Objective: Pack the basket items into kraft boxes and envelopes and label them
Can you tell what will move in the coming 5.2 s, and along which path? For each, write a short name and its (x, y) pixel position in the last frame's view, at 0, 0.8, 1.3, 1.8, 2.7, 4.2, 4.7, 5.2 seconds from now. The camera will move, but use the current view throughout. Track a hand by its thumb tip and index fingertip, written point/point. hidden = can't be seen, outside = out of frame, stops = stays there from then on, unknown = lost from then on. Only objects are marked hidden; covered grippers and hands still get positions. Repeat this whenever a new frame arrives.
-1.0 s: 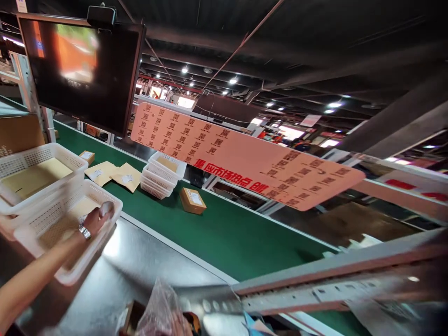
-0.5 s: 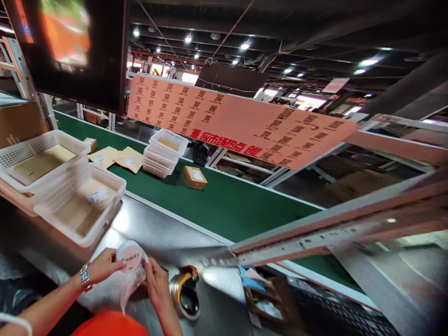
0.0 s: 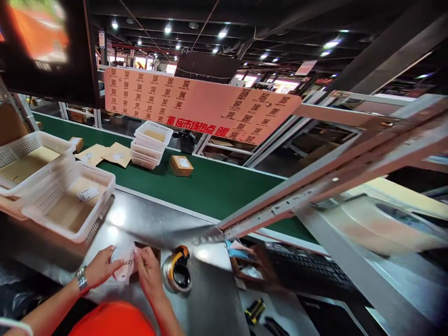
round white beauty case: (123, 260) (127, 257) (124, 261) (125, 264) (127, 269) (137, 259) (139, 265) (142, 270)
clear plastic bag: (125, 265) (129, 262) (131, 266) (130, 256) (129, 265) (137, 258) (139, 264) (142, 269)
left hand: (125, 260)/(125, 259) (126, 252)/(126, 258) (125, 252)/(123, 262) (124, 255)/(117, 263) (124, 252)/(120, 264) (125, 265)/(132, 260) (131, 271)/(137, 253) (126, 285)/(136, 259)

